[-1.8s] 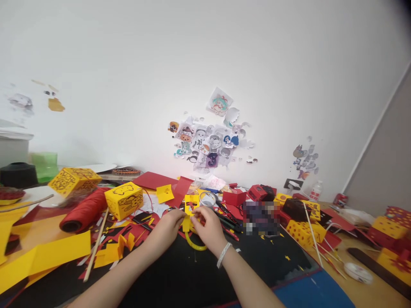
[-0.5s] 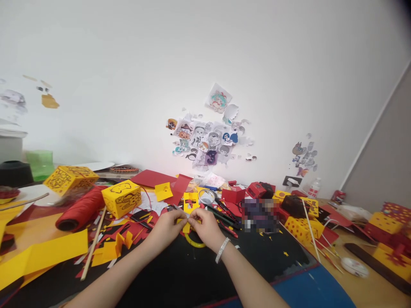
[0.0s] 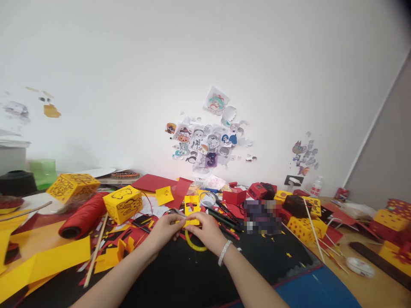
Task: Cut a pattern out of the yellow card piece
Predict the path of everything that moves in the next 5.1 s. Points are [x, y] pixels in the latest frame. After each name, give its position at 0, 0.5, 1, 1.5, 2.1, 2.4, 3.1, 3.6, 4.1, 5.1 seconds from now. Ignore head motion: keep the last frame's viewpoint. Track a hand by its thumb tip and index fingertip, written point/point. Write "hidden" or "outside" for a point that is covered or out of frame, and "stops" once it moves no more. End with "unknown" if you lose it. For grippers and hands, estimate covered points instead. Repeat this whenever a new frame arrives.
left hand: [189, 219]/[186, 226] [192, 225]/[192, 225] [190, 218]/[188, 223] [186, 224]/[189, 219] [190, 223]/[189, 213] [190, 221]/[189, 214] [194, 223]/[191, 229] [194, 220]/[187, 228] [194, 219]/[189, 227] [190, 223]/[184, 230]
right hand: [187, 226]/[185, 220] [192, 221]/[189, 226] [193, 214]/[189, 224] [191, 220]/[188, 224] [195, 213]/[193, 222] [196, 213]/[193, 218] [193, 217]/[190, 222] [192, 216]/[188, 218] [192, 221]/[188, 213] [191, 224]/[186, 216]

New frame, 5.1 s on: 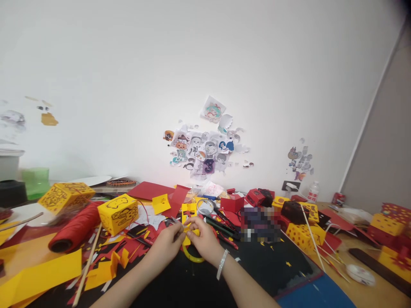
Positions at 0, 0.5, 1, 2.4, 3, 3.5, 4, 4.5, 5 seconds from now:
left hand: [188, 232]/[182, 239] [187, 234]/[183, 242] [190, 227]/[183, 239] [190, 235]/[187, 240] [186, 229]/[184, 237] [192, 227]/[183, 238] [189, 226]/[186, 234] [188, 226]/[184, 236] [188, 232]/[190, 224]
right hand: [189, 233]/[184, 225] [188, 233]/[184, 227] [191, 227]/[186, 226] [196, 220]/[192, 219] [188, 224]/[186, 231] [188, 228]/[190, 239] [185, 231]/[184, 228] [192, 221]/[191, 231] [192, 221]/[193, 226]

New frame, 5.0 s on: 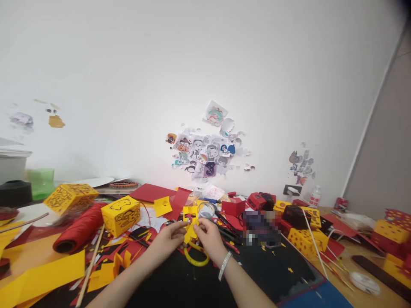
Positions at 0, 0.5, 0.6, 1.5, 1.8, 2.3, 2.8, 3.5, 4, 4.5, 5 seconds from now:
left hand: [189, 235]/[192, 228] [193, 238]/[192, 227] [193, 235]/[190, 230] [192, 230]/[189, 230] [193, 232]/[188, 235] [188, 225]/[184, 227] [188, 230]/[189, 222] [192, 237]/[194, 220] [188, 231]/[190, 222] [191, 234]/[194, 228] [189, 234]/[194, 226]
right hand: [193, 224]/[195, 229] [190, 227]/[193, 231] [189, 228]/[192, 232] [192, 231]/[191, 231] [189, 232]/[188, 234] [192, 226]/[191, 226] [189, 231]/[189, 221] [188, 229]/[188, 226] [191, 226]/[188, 224] [190, 228]/[185, 222] [192, 226]/[188, 219]

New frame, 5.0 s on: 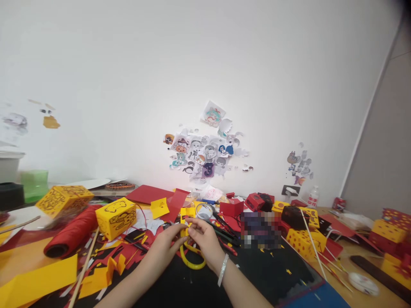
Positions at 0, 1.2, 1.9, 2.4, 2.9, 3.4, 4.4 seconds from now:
small yellow card piece: [184, 233] [186, 234] [188, 224] [183, 229] [184, 231] [185, 232] [188, 235]
right hand: [188, 228]/[185, 221] [185, 233]/[181, 235] [197, 219]/[191, 227] [185, 234]/[186, 227] [185, 232]/[187, 229] [187, 229]/[189, 231] [188, 228]/[191, 237]

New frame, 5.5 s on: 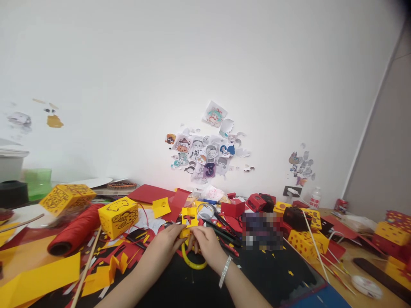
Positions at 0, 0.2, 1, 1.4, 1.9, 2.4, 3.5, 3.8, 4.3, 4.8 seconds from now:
left hand: [183, 236]/[190, 229] [183, 235]/[189, 228] [187, 235]/[190, 219] [188, 237]/[191, 234] [188, 240]/[198, 224] [190, 238]/[197, 229] [189, 232]/[192, 227] [189, 228]/[189, 225] [190, 233]/[194, 224] [189, 233]/[193, 229]
right hand: [191, 226]/[185, 242] [189, 227]/[184, 244] [193, 224]/[189, 239] [193, 225]/[187, 242] [191, 234]/[188, 245] [194, 228]/[188, 242] [195, 227]/[190, 234] [188, 230]/[189, 225] [191, 226]/[189, 225] [189, 228]/[184, 233]

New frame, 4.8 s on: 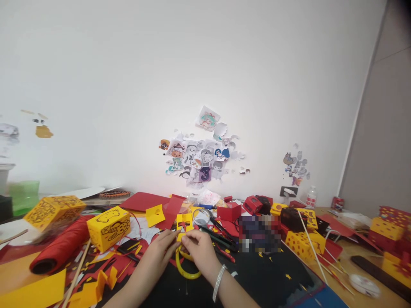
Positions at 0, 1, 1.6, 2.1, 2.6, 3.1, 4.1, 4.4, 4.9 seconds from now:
small yellow card piece: [180, 238] [181, 241] [181, 239] [179, 243] [179, 240] [178, 243] [177, 246] [178, 245] [181, 243]
left hand: [181, 241]/[186, 236] [180, 245]/[183, 242] [181, 241]/[182, 249] [180, 237]/[177, 255] [179, 237]/[178, 253] [180, 234]/[180, 253] [180, 234]/[181, 249] stops
right hand: [181, 236]/[177, 241] [185, 230]/[183, 248] [184, 235]/[184, 240] [180, 243]/[180, 239] [176, 246]/[180, 240] [179, 242]/[176, 242] [178, 244]/[173, 243] [179, 243]/[172, 240] [182, 243]/[179, 240]

